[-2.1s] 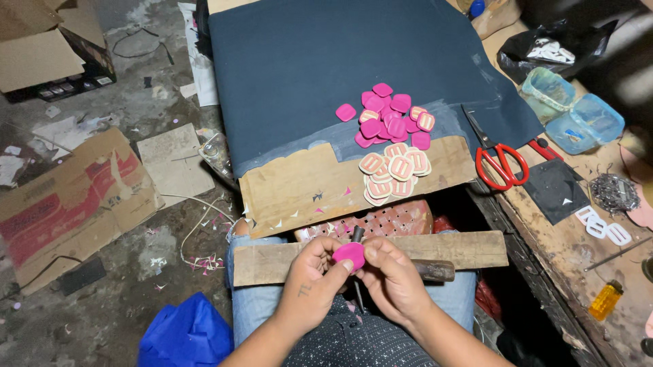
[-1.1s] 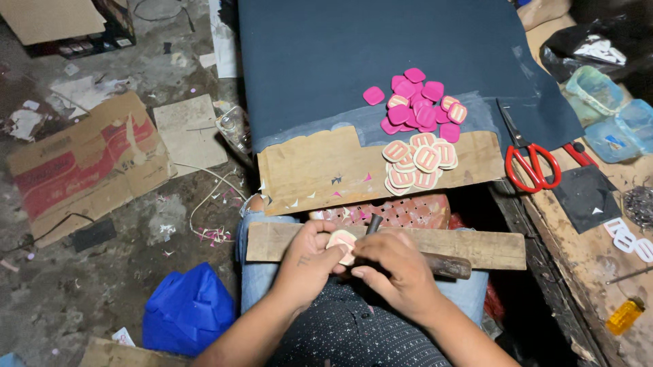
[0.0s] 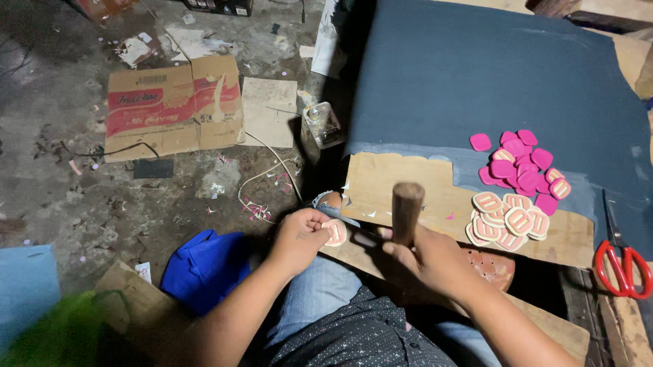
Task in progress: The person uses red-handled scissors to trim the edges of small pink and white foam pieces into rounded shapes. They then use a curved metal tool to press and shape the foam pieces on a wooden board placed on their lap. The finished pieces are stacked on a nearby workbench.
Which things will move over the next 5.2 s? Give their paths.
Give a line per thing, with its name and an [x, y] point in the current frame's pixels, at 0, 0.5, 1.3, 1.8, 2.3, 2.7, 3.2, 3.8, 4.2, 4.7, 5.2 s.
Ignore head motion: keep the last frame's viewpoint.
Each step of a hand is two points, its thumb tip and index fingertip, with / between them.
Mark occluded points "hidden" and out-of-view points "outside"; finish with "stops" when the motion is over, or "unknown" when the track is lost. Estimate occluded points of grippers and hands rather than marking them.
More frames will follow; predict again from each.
wooden-handled hammer with curved metal head: [405, 219] [339, 164] [345, 176] [349, 196] [333, 182] [332, 188] [332, 191] [373, 212] [346, 196] [342, 193] [348, 192]
left hand: [331, 228]/[332, 223] [328, 230]/[328, 225] [327, 229]/[323, 227] [322, 233]/[322, 230] [323, 231]/[322, 230] [324, 232]/[322, 232] [322, 233]/[318, 232] [320, 237]/[321, 237] [320, 233]/[324, 231] stops
right hand: [391, 252]/[397, 237] [354, 214]/[364, 191] [352, 227]/[366, 208] [353, 239]/[368, 223] [351, 226]/[359, 206] [349, 230]/[359, 212] [347, 233]/[359, 216] [355, 248]/[366, 234] [352, 237]/[359, 219] [349, 237]/[362, 224] [348, 238]/[361, 226]

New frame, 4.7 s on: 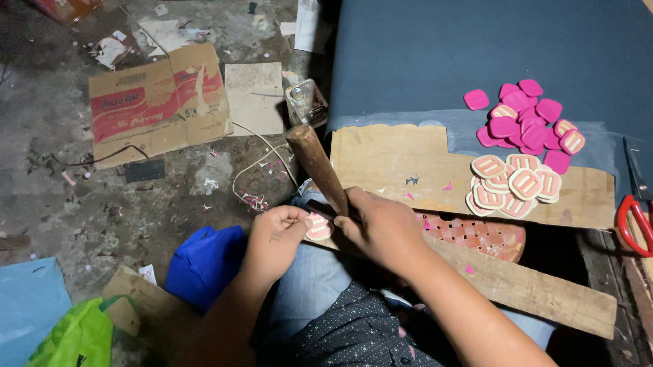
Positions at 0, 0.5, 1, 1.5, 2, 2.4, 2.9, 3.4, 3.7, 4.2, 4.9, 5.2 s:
wooden-handled hammer with curved metal head: [322, 175] [328, 173] [342, 177] [308, 163] [306, 175] [307, 184] [301, 172] [317, 168] [327, 183] [323, 185] [315, 188] [310, 170]
right hand: [338, 223]/[351, 206] [337, 223]/[351, 209] [342, 228]/[351, 211] [336, 212]/[344, 194] [336, 218]/[347, 203] [338, 225]/[350, 207] [333, 219]/[342, 202] [337, 220]/[347, 203] [341, 228]/[357, 215] [341, 231]/[356, 217] [340, 230]/[354, 215] [335, 221]/[346, 206]

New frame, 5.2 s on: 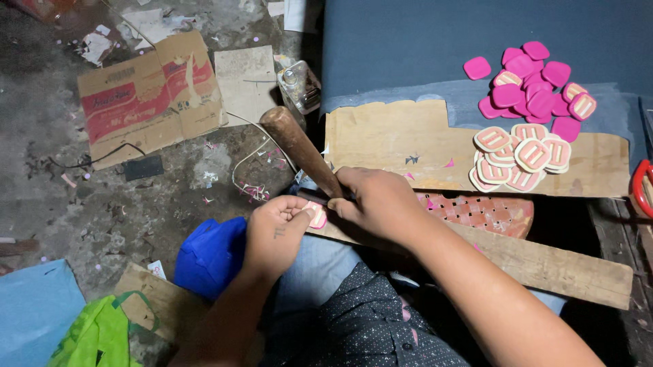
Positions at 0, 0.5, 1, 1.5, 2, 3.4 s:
wooden-handled hammer with curved metal head: [305, 156] [304, 162] [319, 168] [304, 171] [315, 164] [330, 173]
right hand: [335, 207]/[345, 191] [334, 209]/[345, 194] [343, 216]/[357, 199] [334, 215]/[348, 201] [334, 213]/[348, 198] [342, 220]/[350, 205]

